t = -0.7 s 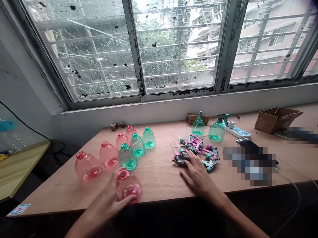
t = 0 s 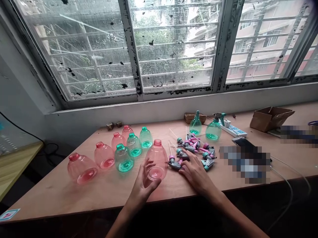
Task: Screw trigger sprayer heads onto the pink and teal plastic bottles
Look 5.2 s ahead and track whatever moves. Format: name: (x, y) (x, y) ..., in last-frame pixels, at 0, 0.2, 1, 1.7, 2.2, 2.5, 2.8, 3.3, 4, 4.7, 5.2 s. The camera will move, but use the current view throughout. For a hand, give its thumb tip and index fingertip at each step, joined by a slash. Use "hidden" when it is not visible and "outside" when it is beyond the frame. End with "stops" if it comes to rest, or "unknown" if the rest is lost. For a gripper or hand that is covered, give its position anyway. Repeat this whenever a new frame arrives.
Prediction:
translucent pink plastic bottle: (156, 161) (146, 155) (151, 164) (163, 174) (164, 174) (168, 172) (166, 171) (166, 173) (165, 171) (168, 175) (168, 178)
pink and grey trigger sprayer head: (175, 165) (176, 165) (206, 156) (190, 169) (191, 174) (194, 172) stops
left hand: (157, 176)/(149, 158) (145, 166)/(140, 157) (138, 163)/(143, 158) (148, 172)/(153, 162) (166, 183)/(154, 160) (169, 181)/(158, 159) (166, 178)/(155, 158) (166, 180)/(154, 158) (163, 175)/(155, 160) (161, 175)/(155, 160) (158, 175)/(156, 159)
right hand: (182, 168)/(180, 166) (180, 173)/(174, 164) (217, 155)/(210, 148) (186, 171)/(186, 170) (188, 177)/(185, 173) (187, 176)/(185, 169) (186, 176)/(184, 171) (185, 178)/(184, 171) (185, 176)/(186, 171) stops

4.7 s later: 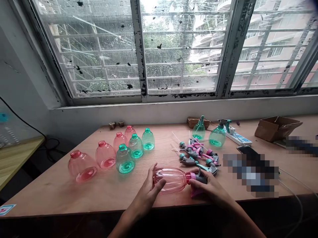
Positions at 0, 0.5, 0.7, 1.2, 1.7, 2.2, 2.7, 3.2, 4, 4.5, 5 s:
left hand: (163, 179)/(158, 163) (161, 179)/(158, 162) (164, 182)/(163, 169) (169, 197)/(160, 165) (173, 205)/(160, 163) (169, 192)/(159, 162) (167, 191)/(160, 164) (164, 186)/(160, 164) (170, 197)/(161, 165) (166, 188)/(160, 165) (170, 200)/(161, 164)

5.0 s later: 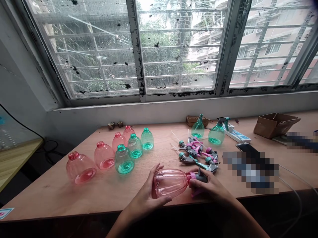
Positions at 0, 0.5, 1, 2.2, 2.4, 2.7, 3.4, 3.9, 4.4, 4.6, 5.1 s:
left hand: (170, 199)/(160, 164) (168, 193)/(160, 165) (166, 189)/(160, 164) (171, 204)/(161, 164) (170, 201)/(161, 165) (167, 192)/(161, 165) stops

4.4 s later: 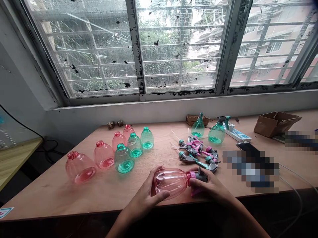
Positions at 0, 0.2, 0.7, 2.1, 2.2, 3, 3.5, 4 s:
left hand: (168, 193)/(162, 167) (168, 192)/(163, 167) (168, 192)/(163, 167) (168, 193)/(163, 168) (169, 194)/(163, 167) (171, 200)/(161, 164) (166, 188)/(161, 165) (170, 203)/(163, 165)

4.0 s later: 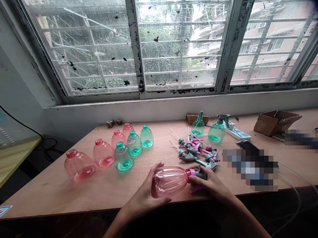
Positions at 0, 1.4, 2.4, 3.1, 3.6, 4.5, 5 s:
left hand: (170, 201)/(162, 164) (166, 186)/(160, 162) (170, 201)/(162, 163) (168, 191)/(162, 164) (171, 200)/(163, 164) (170, 200)/(162, 164) (169, 195)/(162, 164)

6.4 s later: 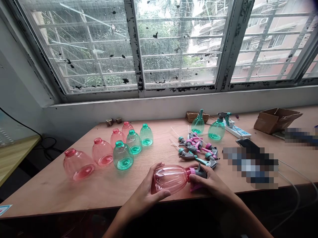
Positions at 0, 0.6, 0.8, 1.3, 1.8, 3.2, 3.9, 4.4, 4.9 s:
left hand: (170, 192)/(162, 164) (169, 192)/(162, 164) (169, 192)/(162, 164) (169, 192)/(162, 164) (169, 192)/(162, 164) (170, 193)/(163, 164) (170, 194)/(164, 164) (170, 195)/(164, 164) (163, 181)/(160, 160)

